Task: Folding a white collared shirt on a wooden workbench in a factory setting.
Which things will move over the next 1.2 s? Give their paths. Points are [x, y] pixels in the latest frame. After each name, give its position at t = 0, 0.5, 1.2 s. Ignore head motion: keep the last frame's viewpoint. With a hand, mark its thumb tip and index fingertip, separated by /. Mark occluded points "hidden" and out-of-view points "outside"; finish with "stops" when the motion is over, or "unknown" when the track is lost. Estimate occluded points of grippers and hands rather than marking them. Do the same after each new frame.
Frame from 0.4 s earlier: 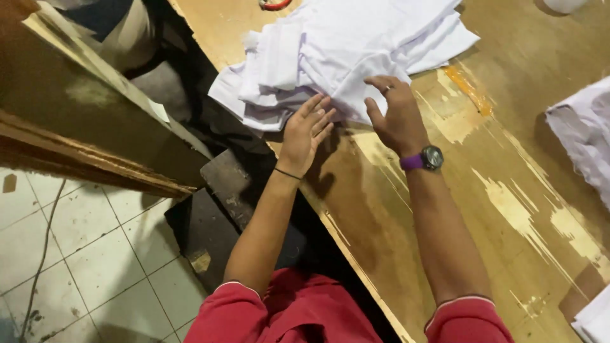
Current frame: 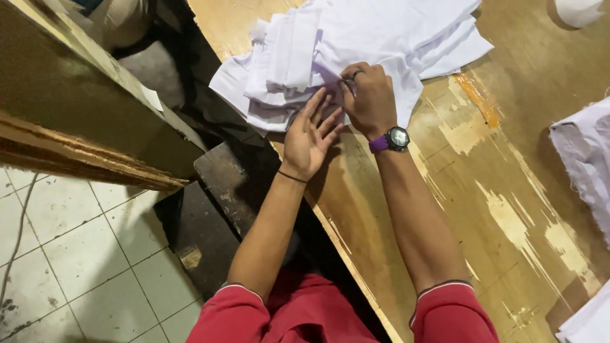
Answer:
white collared shirt: [374, 52] [424, 82] [477, 223]
left hand: [309, 103]/[322, 88] [328, 103]/[372, 105] [423, 215]/[419, 197]
right hand: [342, 83]/[341, 79] [452, 180]/[450, 175] outside

